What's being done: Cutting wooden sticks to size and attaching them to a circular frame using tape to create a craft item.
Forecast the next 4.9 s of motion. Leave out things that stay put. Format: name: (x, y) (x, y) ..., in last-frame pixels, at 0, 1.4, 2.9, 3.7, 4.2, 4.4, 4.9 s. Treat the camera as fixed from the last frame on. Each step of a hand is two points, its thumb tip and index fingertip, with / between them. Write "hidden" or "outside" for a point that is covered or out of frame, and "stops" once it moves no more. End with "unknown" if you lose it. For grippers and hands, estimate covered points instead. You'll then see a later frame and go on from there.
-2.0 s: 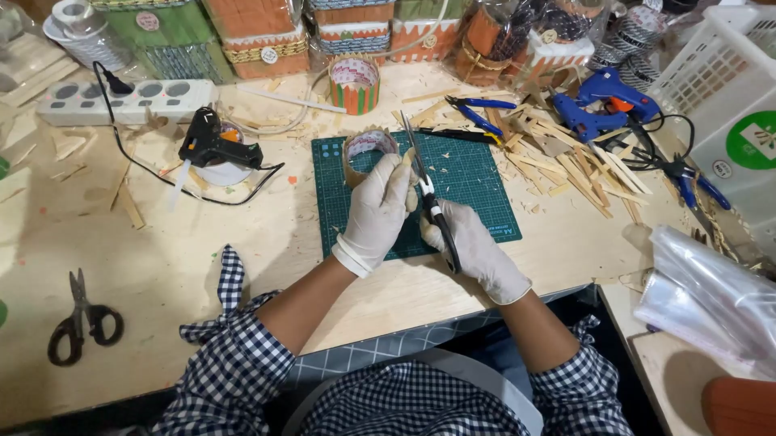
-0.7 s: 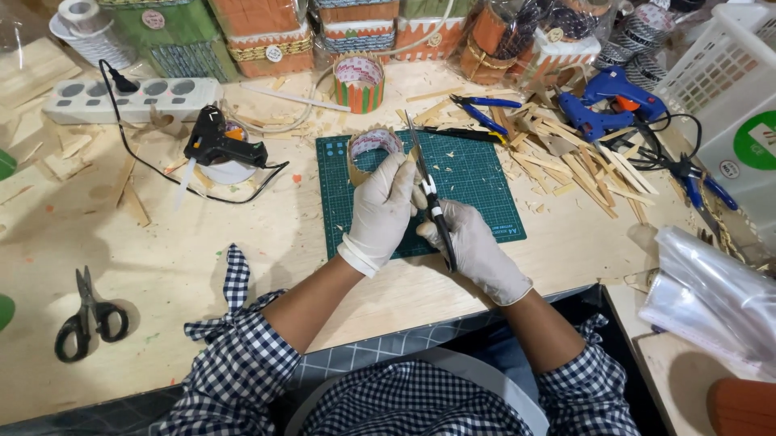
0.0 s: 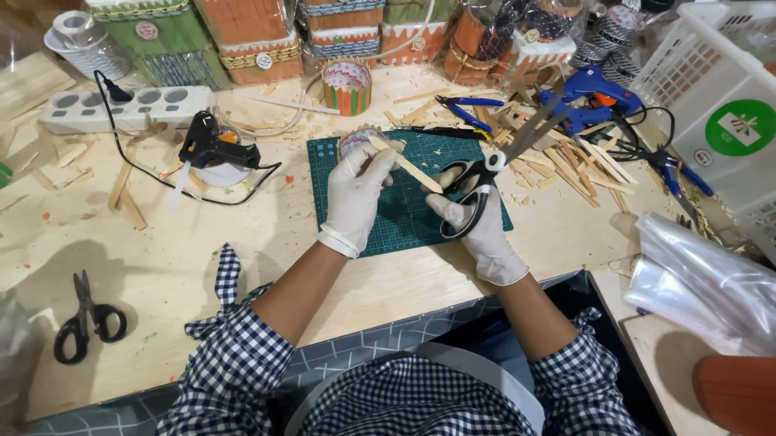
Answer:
black and white scissors: (491, 166) (421, 178) (418, 187) (422, 185) stops
flat pale wooden stick: (406, 165) (402, 130) (397, 140) (406, 141) (406, 139) stops
left hand: (397, 147)/(400, 157) (385, 144)/(384, 138) (400, 147)/(399, 162) (393, 148)/(397, 157) (398, 146)/(396, 159) (415, 158)/(398, 153) (401, 143)/(401, 164)
right hand: (420, 196)/(440, 181) (412, 214)/(422, 229) (404, 220)/(424, 237) (408, 224)/(424, 233) (409, 223)/(426, 236) (410, 219)/(428, 232) (412, 215)/(426, 231)

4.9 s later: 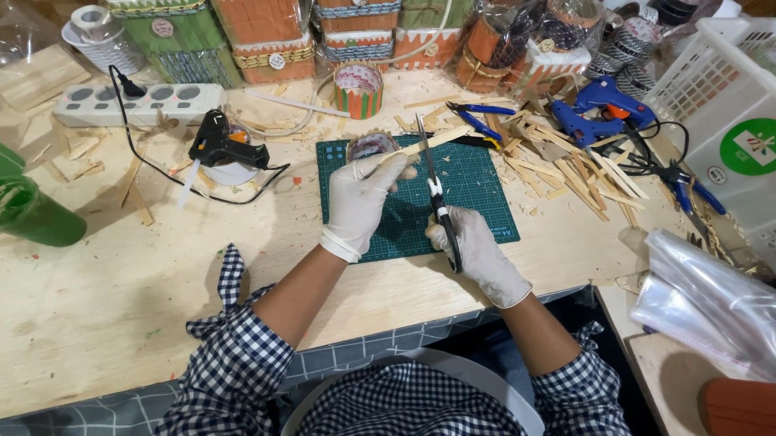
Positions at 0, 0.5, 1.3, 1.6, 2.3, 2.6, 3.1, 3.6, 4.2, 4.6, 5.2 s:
black and white scissors: (435, 191) (436, 191) (435, 191) (433, 190) (435, 188) (434, 186) (437, 187) (437, 185) (503, 152) (520, 168) (506, 131)
flat pale wooden stick: (423, 144) (423, 145) (418, 146) (416, 145) (420, 152) (420, 151) (425, 152) (427, 154) (415, 193) (333, 143) (345, 173)
left hand: (415, 152)/(413, 172) (415, 151)/(412, 172) (413, 155)/(410, 175) (410, 156)/(412, 165) (417, 159)/(415, 168) (414, 158)/(415, 169) (417, 162)/(416, 161) (418, 164)/(418, 158) (417, 195)/(419, 194) (340, 141)/(345, 146) (344, 167)/(348, 168)
right hand: (421, 223)/(434, 239) (422, 228)/(437, 242) (422, 219)/(439, 244) (421, 223)/(440, 248) (420, 218)/(439, 244) (420, 218)/(439, 245) (423, 219)/(440, 243) (426, 214)/(440, 243) (492, 188)/(508, 192) (540, 197)/(552, 191) (417, 168)/(400, 155)

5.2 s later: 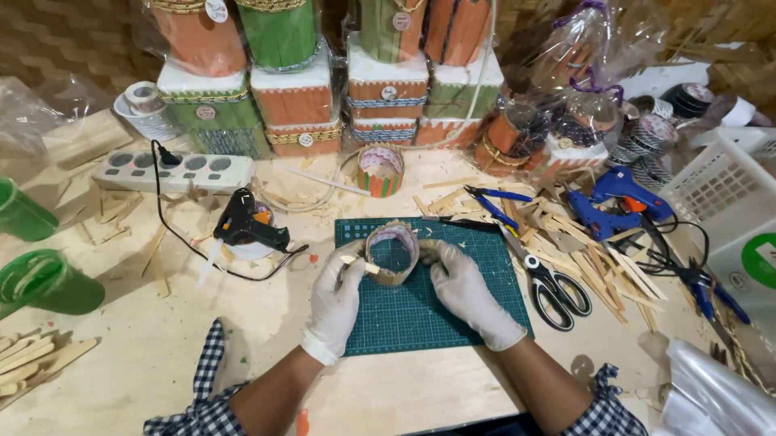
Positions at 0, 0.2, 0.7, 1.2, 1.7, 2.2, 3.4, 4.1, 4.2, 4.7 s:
flat pale wooden stick: (359, 264) (350, 272) (329, 264) (334, 261) (337, 262) (337, 265) (340, 263) (338, 260) (338, 259) (340, 245)
orange and green striped ring: (380, 171) (380, 171) (380, 171) (380, 171) (386, 175) (466, 170) (447, 171) (426, 159) stops
left hand: (359, 260)/(363, 259) (349, 261)/(355, 266) (321, 252)/(329, 248) (326, 252)/(331, 251) (325, 250)/(334, 249) (328, 248)/(335, 251) (329, 250)/(336, 250) (330, 249)/(337, 249) (330, 249)/(338, 249) (335, 244)/(337, 245)
right hand: (431, 265)/(415, 249) (440, 265)/(417, 258) (449, 249)/(434, 246) (424, 211)/(428, 198) (397, 179)/(395, 180) (485, 160)/(486, 163) (450, 170)/(454, 171) (392, 194)/(397, 177) (391, 198)/(407, 191) (409, 190)/(416, 182)

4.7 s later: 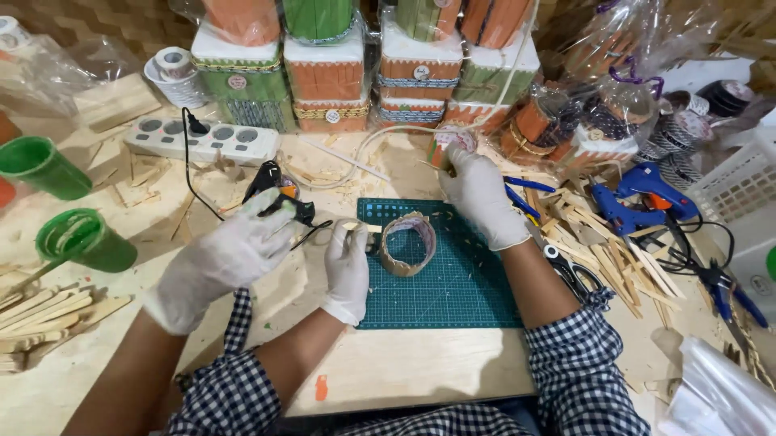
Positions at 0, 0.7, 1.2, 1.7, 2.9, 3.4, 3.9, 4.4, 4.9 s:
flat pale wooden stick: (363, 226) (434, 303) (448, 291) stops
thin wooden strip: hidden hidden hidden hidden (645, 272) (719, 259) hidden hidden hidden
left hand: (363, 225)/(365, 226) (447, 308)/(439, 309) (456, 306)/(436, 302) (461, 320)/(466, 302) (458, 319)/(461, 308) stops
right hand: (439, 176)/(446, 168) (470, 288)/(466, 283) (573, 257)/(574, 249) (663, 269)/(676, 280) (647, 258)/(659, 282) (725, 271)/(721, 266) (625, 249)/(631, 243) (609, 217)/(595, 210) (632, 211)/(630, 206)

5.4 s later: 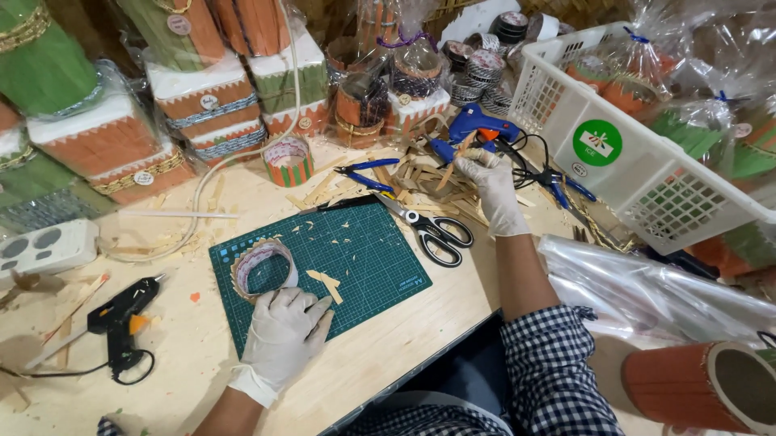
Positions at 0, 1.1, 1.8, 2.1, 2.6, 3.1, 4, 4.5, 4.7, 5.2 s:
pointed tan wooden stick: hidden hidden hidden hidden hidden (473, 207) (360, 306) (334, 265) (330, 266) (330, 276)
left hand: (329, 312)/(330, 300) (330, 309)/(332, 295) (334, 313)/(336, 300) (333, 313)/(336, 300) (333, 311)/(335, 297) (332, 313)/(334, 301) (345, 310)/(350, 294) (344, 283)/(340, 271) (344, 284)/(335, 272) (341, 287)/(329, 280)
right hand: (455, 160)/(458, 157) (454, 178)/(466, 184) (485, 208)/(496, 207) (479, 195)/(502, 195) (487, 216)/(506, 215) (470, 214)/(470, 211) (367, 295)/(364, 283) (407, 246)/(413, 237) (357, 298)/(360, 286) (340, 301)/(343, 295)

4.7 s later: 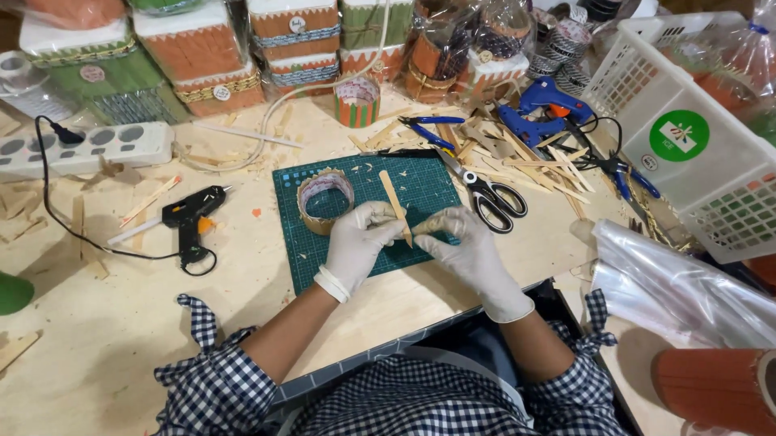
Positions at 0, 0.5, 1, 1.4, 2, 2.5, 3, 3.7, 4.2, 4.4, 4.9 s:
black and white scissors: (472, 180) (472, 180) (472, 180) (474, 179) (475, 183) (450, 194) (411, 218) (416, 216) (438, 150) (435, 148) (409, 194)
pointed tan wooden stick: (395, 207) (394, 216) (410, 223) (401, 217) (387, 213) (385, 212) (388, 215) (395, 216) (397, 213) (401, 215) (383, 208)
left hand: (408, 225)/(400, 214) (404, 228)/(393, 219) (409, 240)/(406, 229) (401, 233)/(396, 211) (393, 215)/(394, 210) (392, 214)/(394, 208) (386, 215)/(390, 216) (393, 219)/(386, 201) (399, 216)/(402, 215) (408, 219)/(385, 174) (395, 211)/(376, 196)
right hand: (414, 243)/(419, 232) (400, 242)/(403, 237) (429, 211)/(430, 208) (462, 214)/(463, 198) (490, 212)/(503, 197) (435, 230)/(455, 214) (413, 242)/(416, 237) (415, 243)/(421, 238) (458, 171)/(479, 162) (458, 171)/(477, 155) (409, 234)/(422, 211)

